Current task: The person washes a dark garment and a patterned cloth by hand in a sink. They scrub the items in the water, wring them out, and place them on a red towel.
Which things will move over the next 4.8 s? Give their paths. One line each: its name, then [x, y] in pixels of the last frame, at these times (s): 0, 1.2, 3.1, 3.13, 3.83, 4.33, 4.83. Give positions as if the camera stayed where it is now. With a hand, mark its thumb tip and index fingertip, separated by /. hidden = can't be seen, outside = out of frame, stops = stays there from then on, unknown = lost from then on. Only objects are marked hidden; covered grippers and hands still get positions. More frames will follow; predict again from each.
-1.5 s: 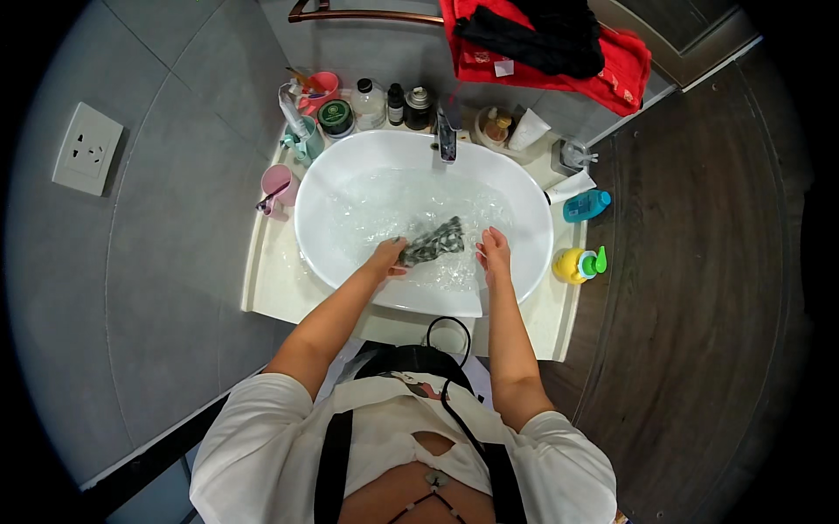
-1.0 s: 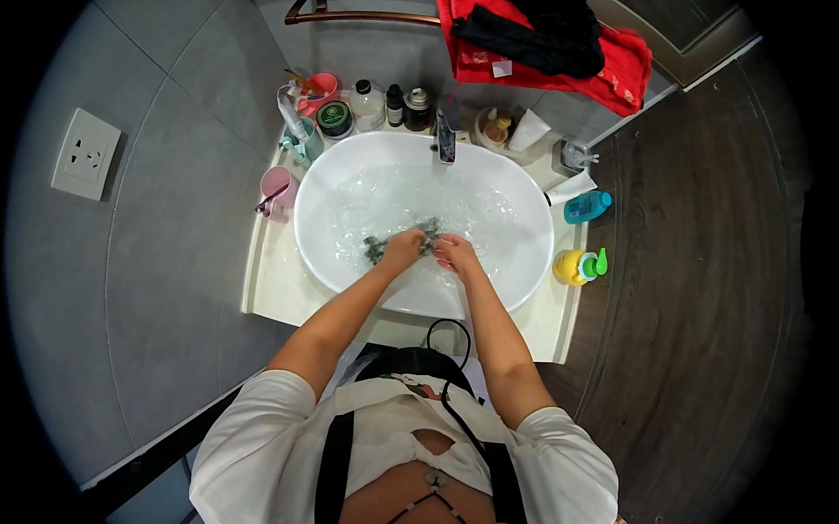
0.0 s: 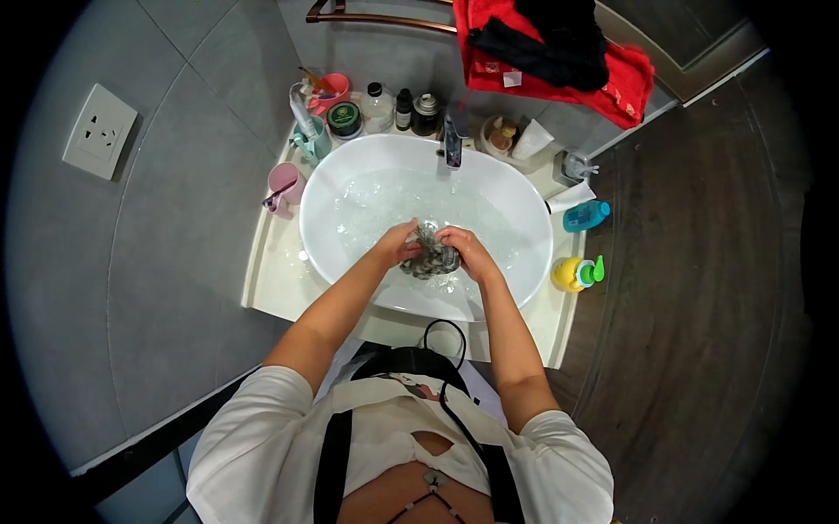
left hand: [418, 222]/[422, 226] [386, 255]/[398, 246] [412, 249]/[414, 244] [411, 250]/[414, 246] [417, 219]/[424, 233] [422, 229]/[427, 235] [414, 254]/[412, 252]
right hand: [444, 241]/[435, 239] [464, 267]/[461, 261] [457, 275]/[457, 252] [457, 273]/[458, 253] [407, 250]/[419, 248] [468, 242]/[468, 245] [446, 269]/[452, 253]

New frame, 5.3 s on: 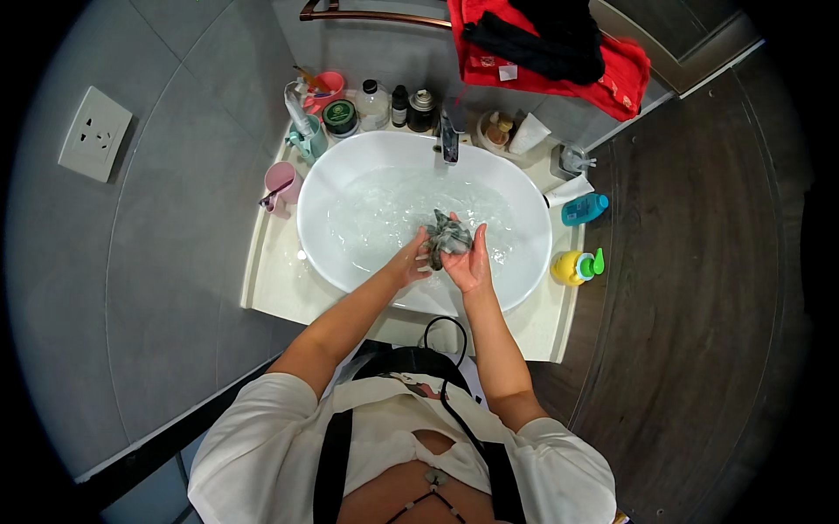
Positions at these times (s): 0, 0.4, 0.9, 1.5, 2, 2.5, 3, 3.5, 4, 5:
green and white checked cloth: [446, 238] [450, 226] [453, 195] [449, 235] [442, 244] [429, 259] [437, 263] [425, 239] [415, 246] [444, 227]
left hand: [425, 228]/[436, 239] [427, 220]/[426, 207] [399, 182]/[405, 175] [428, 269]/[427, 265] [413, 244]/[415, 243] [422, 232]/[435, 242] [432, 230]/[442, 238] [407, 229]/[410, 229] [409, 217]/[425, 224] [400, 223]/[405, 227]
right hand: [472, 226]/[455, 216] [477, 222]/[476, 201] [511, 205]/[507, 183] [486, 250]/[489, 239] [453, 265]/[456, 244] [436, 260]/[429, 250] [448, 224]/[449, 233] [450, 264]/[448, 249] [409, 246]/[413, 239] [460, 239]/[468, 228]

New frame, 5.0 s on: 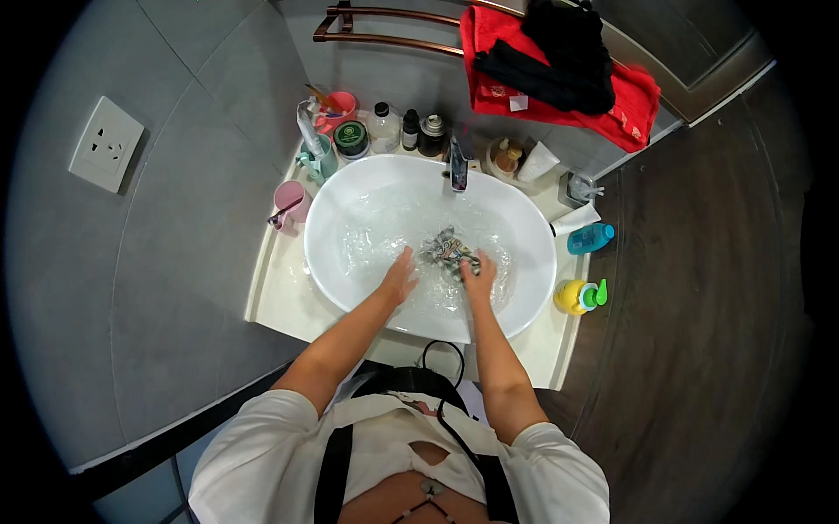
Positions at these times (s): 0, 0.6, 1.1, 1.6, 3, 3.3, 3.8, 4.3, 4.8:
green and white checked cloth: [450, 252] [438, 270] [418, 269] [439, 248] [438, 259] [448, 258] [439, 261] [427, 257] [446, 259]
left hand: [406, 246]/[411, 250] [414, 247]/[418, 255] [416, 240]/[428, 250] [396, 221]/[407, 224] [411, 225]/[416, 236] [407, 240]/[403, 236] [420, 250]/[425, 254] [425, 230]/[433, 247] [392, 238]/[403, 246]
right hand: [465, 264]/[474, 254] [444, 278]/[446, 264] [422, 251]/[427, 251] [479, 250]/[471, 250] [481, 250]/[470, 258] [479, 264]/[494, 255] [448, 266]/[459, 258] [427, 253]/[431, 258] [458, 266]/[471, 250]

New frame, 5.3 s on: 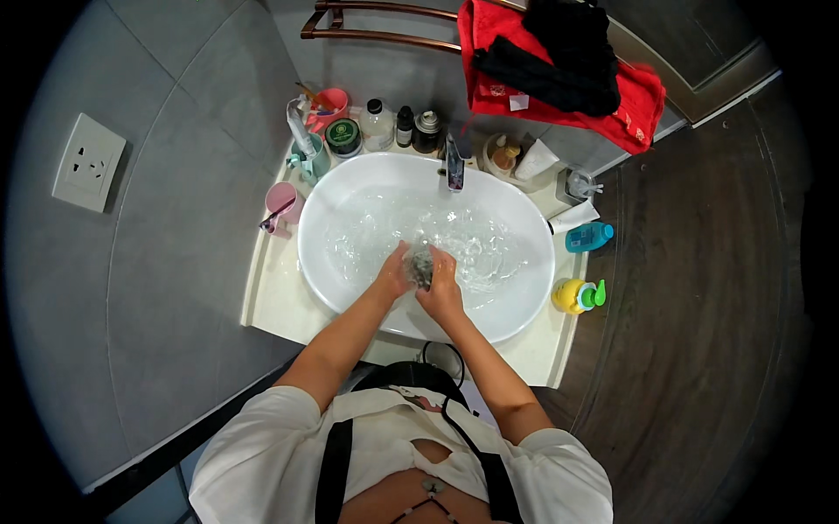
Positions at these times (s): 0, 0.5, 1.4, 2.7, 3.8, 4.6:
green and white checked cloth: [421, 266] [432, 280] [415, 268] [414, 248] [445, 244] [426, 262]
left hand: [401, 240]/[416, 246] [421, 250]/[438, 260] [410, 243]/[423, 250] [395, 267]/[386, 250] [399, 215]/[390, 213] [383, 277]/[394, 270]
right hand: [418, 284]/[430, 255] [441, 254]/[442, 254] [408, 271]/[416, 261] [438, 249]/[452, 228] [493, 238]/[492, 223] [467, 288]/[457, 279]

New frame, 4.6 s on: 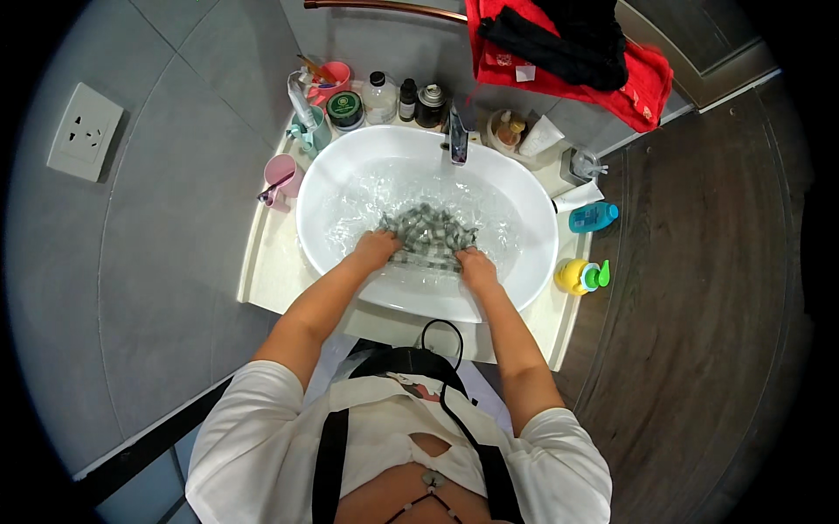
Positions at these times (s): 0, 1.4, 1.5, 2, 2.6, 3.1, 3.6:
green and white checked cloth: [427, 237] [443, 234] [439, 237] [437, 242] [419, 236] [437, 225] [411, 242]
left hand: [384, 252]/[395, 245] [415, 236]/[417, 230] [414, 238]/[418, 233] [418, 236]/[420, 238] [423, 215]/[433, 225] [383, 210]/[392, 215] [400, 213]/[415, 217]
right hand: [469, 265]/[459, 256] [437, 263]/[475, 228] [431, 273]/[467, 233] [453, 247]/[463, 239] [427, 228]/[430, 234] [451, 244]/[459, 222] [411, 246]/[415, 238]

